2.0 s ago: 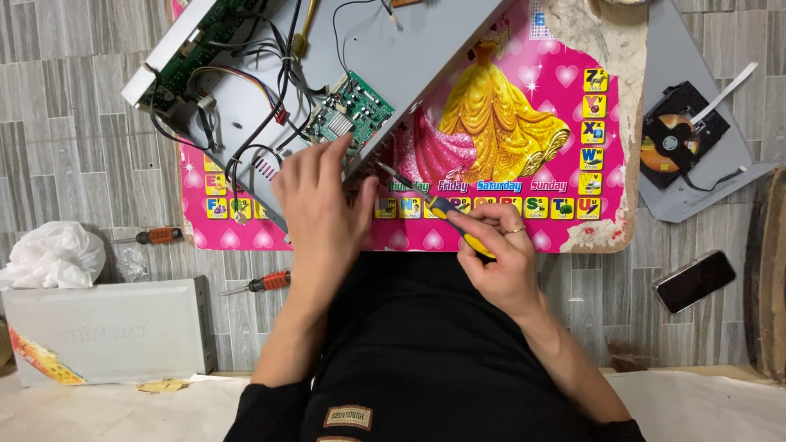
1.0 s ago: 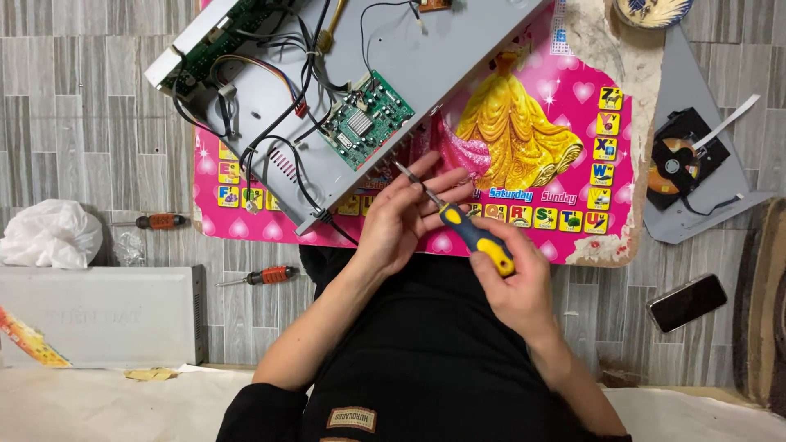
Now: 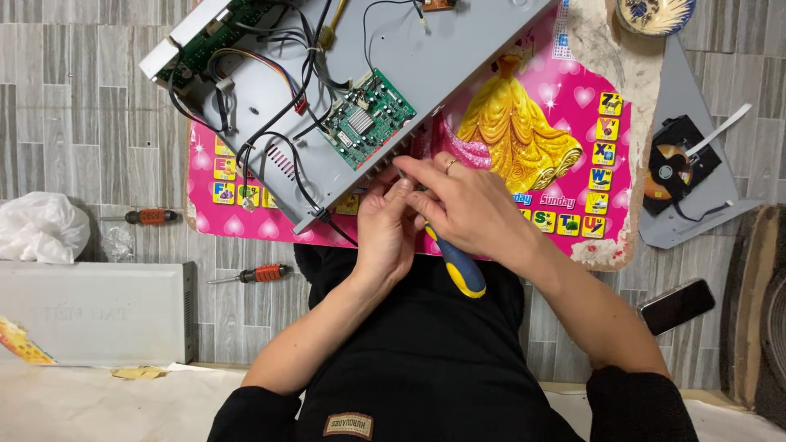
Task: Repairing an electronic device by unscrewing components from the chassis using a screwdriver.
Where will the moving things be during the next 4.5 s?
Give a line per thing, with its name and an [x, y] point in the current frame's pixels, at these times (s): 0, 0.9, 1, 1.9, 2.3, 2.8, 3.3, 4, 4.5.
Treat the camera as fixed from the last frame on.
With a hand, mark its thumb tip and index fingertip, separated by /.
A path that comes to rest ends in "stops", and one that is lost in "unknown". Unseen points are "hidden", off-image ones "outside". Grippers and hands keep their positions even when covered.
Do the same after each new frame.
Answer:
blue and yellow screwdriver: [443, 243] [437, 258] [432, 264] [435, 263] [448, 231] [452, 223] stops
left hand: [409, 182]/[402, 168] [413, 212]/[397, 191] [405, 219]/[389, 196] [406, 219]/[391, 193] [414, 186]/[411, 164] [413, 183]/[411, 158] [413, 183]/[411, 155] [407, 179]/[411, 163] [414, 181]/[413, 158]
right hand: [410, 197]/[399, 164] [420, 196]/[406, 163] [412, 198]/[400, 169] [410, 209]/[405, 168] [466, 266]/[458, 239] [464, 261]/[467, 226] [463, 251]/[467, 221] [465, 246]/[471, 220] [468, 262]/[509, 200]

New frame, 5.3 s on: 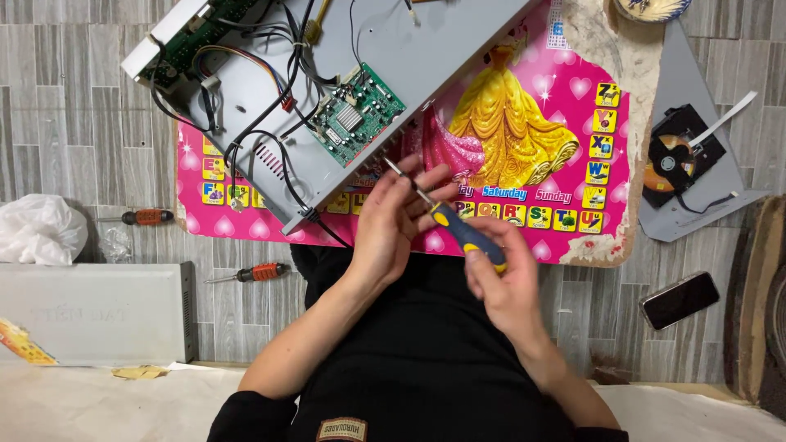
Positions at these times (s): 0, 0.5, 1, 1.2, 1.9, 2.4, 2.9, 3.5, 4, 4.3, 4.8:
blue and yellow screwdriver: [445, 216] [441, 221] [445, 216] [440, 220] [449, 217] [496, 222] [637, 196] [569, 204] [411, 246] [413, 242] [413, 237]
small metal screw: hidden hidden hidden [383, 163] [385, 161] [426, 159] hidden hidden hidden hidden hidden
left hand: [404, 182]/[417, 157] [401, 181]/[412, 150] [403, 177]/[413, 150] [400, 180]/[413, 148] [409, 184]/[409, 149] [424, 167]/[435, 141] [665, 1]/[654, 10] [499, 165]/[508, 141] [374, 216]/[371, 178] [377, 209]/[372, 179] [374, 205]/[370, 180]
right hand: [474, 250]/[475, 222] [504, 235]/[470, 221] [502, 255]/[474, 212] [486, 243]/[468, 220] [467, 258]/[473, 232] [522, 262]/[526, 239] [635, 240]/[657, 220] [595, 245]/[591, 215] [444, 273]/[429, 246] [447, 263]/[430, 240] [435, 266]/[425, 239]

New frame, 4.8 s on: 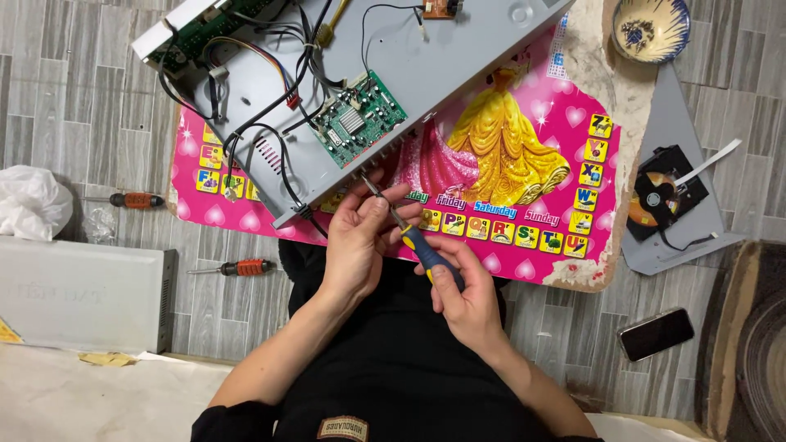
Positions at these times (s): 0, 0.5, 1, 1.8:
left hand: [380, 202]/[377, 179] [381, 203]/[384, 186] [374, 205]/[386, 184] [376, 205]/[393, 185]
right hand: [435, 267]/[427, 241] [421, 290]/[425, 245] [414, 288]/[416, 261] [412, 304]/[441, 249]

